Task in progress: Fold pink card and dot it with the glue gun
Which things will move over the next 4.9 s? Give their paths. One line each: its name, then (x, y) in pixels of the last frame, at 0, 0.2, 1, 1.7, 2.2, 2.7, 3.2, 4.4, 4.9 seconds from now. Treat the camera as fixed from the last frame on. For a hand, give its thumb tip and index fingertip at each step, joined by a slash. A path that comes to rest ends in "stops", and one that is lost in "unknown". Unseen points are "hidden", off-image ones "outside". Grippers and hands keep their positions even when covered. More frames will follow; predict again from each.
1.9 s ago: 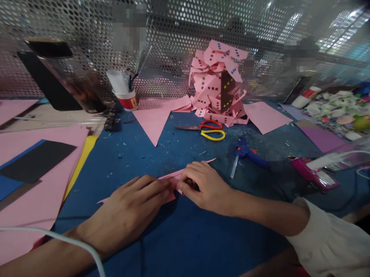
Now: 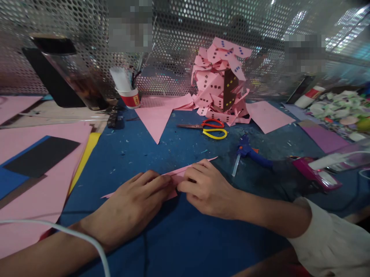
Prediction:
left hand: (165, 196)/(176, 192) (164, 196)/(174, 192) (165, 196)/(174, 189) (166, 194)/(172, 190) (163, 193)/(174, 183) (164, 193)/(175, 183) (165, 194)/(171, 191) stops
right hand: (186, 188)/(185, 192) (187, 190)/(186, 194) (190, 187)/(186, 191) (187, 186)/(179, 186) (186, 186)/(178, 184) (186, 186)/(178, 185) (190, 188)/(186, 191) (190, 189)/(182, 191) (194, 188)/(185, 191)

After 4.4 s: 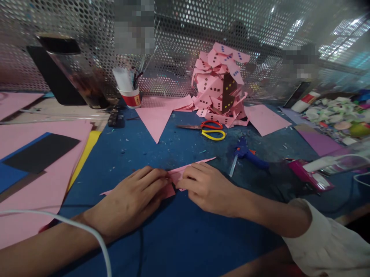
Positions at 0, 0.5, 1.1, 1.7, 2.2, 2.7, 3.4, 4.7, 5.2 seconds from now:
folded pink card: (174, 178) (174, 179) (174, 178) (172, 177) (174, 178) (173, 178) (175, 178) (183, 184) (185, 208)
right hand: (188, 187)/(180, 190) (191, 187)/(183, 190) (190, 186)/(180, 187) (188, 187)/(175, 183) (188, 189)/(183, 191) (189, 187)/(179, 188) (191, 185)/(186, 191) (190, 172)/(186, 171) (186, 180)/(180, 175)

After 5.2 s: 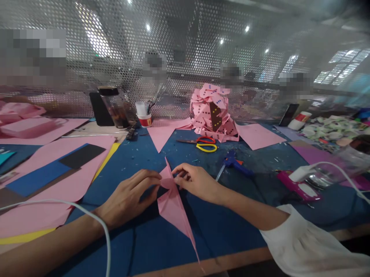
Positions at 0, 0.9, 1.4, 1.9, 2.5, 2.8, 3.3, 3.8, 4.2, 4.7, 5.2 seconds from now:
left hand: (157, 186)/(163, 184) (159, 190)/(164, 190) (161, 186)/(161, 187) (161, 186)/(160, 191) (160, 184)/(158, 190) (160, 184)/(158, 190) (158, 184)/(158, 188) (157, 187)/(159, 187) (157, 186)/(159, 187) (158, 189)/(164, 193) (156, 191)/(163, 194)
right hand: (176, 179)/(172, 175) (173, 184)/(172, 184) (172, 185)/(171, 186) (170, 188)/(172, 187) (168, 190)/(170, 187) (169, 189)/(171, 186) (171, 187)/(172, 187) (168, 187)/(172, 187) (170, 187)/(172, 186) (172, 188)/(171, 186) (173, 187)/(172, 186)

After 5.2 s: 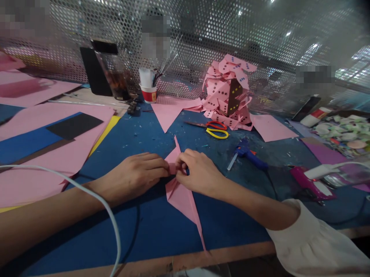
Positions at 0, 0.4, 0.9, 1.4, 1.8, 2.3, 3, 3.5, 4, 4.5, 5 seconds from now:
right hand: (181, 171)/(180, 170) (181, 171)/(181, 170) (180, 171)/(180, 170) (181, 171)/(180, 170) (179, 170)/(181, 171) (180, 172)/(180, 170) (181, 171)/(179, 169) (182, 172)/(180, 170) (186, 165)/(183, 165) (185, 163)/(183, 162) (185, 163)/(183, 161)

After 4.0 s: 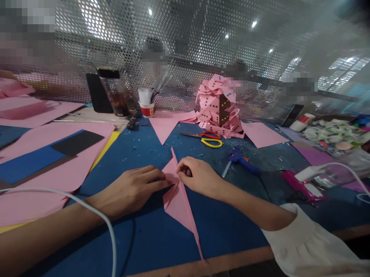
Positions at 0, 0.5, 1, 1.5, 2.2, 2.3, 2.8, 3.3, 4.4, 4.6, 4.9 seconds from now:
folded pink card: (176, 195) (177, 193) (177, 193) (177, 193) (184, 187) (185, 186) (186, 186) (185, 182) (181, 177) (179, 165) (175, 150)
left hand: (157, 184)/(170, 186) (158, 182)/(173, 187) (160, 184)/(171, 188) (160, 185)/(172, 187) (156, 172)/(166, 171) (156, 171)/(165, 169) (162, 172)/(172, 162) (165, 174)/(172, 166) (159, 169)/(162, 169) (155, 164)/(156, 163) (151, 155)/(151, 156)
right hand: (182, 174)/(179, 174) (182, 172)/(180, 172) (182, 172)/(180, 170) (180, 173)/(180, 170) (185, 173)/(185, 169) (185, 172)/(185, 169) (184, 171)/(184, 169) (183, 172)/(181, 171) (181, 168)/(180, 170) (191, 151)/(187, 147) (209, 131)/(217, 120)

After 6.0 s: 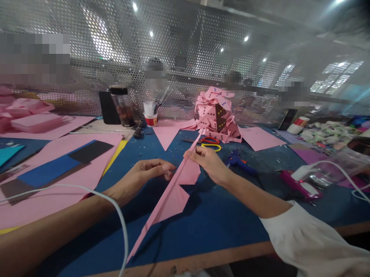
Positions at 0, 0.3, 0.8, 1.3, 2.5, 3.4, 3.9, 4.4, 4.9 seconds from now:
folded pink card: (177, 185) (178, 191) (177, 193) (177, 195) (182, 196) (189, 193) (194, 192) stops
left hand: (170, 167)/(173, 173) (189, 165)/(182, 173) (185, 163)/(182, 170) (184, 165)/(180, 172) (183, 164)/(179, 169) (185, 164)/(185, 168) (187, 167)/(186, 173) (188, 168)/(187, 174) (189, 169)/(186, 177)
right hand: (185, 154)/(186, 157) (183, 155)/(184, 161) (184, 156)/(184, 159) (180, 162)/(184, 163) (183, 164)/(178, 164) (185, 159)/(184, 160) (185, 157)/(186, 160) (184, 159)/(184, 163) (184, 158)/(185, 163)

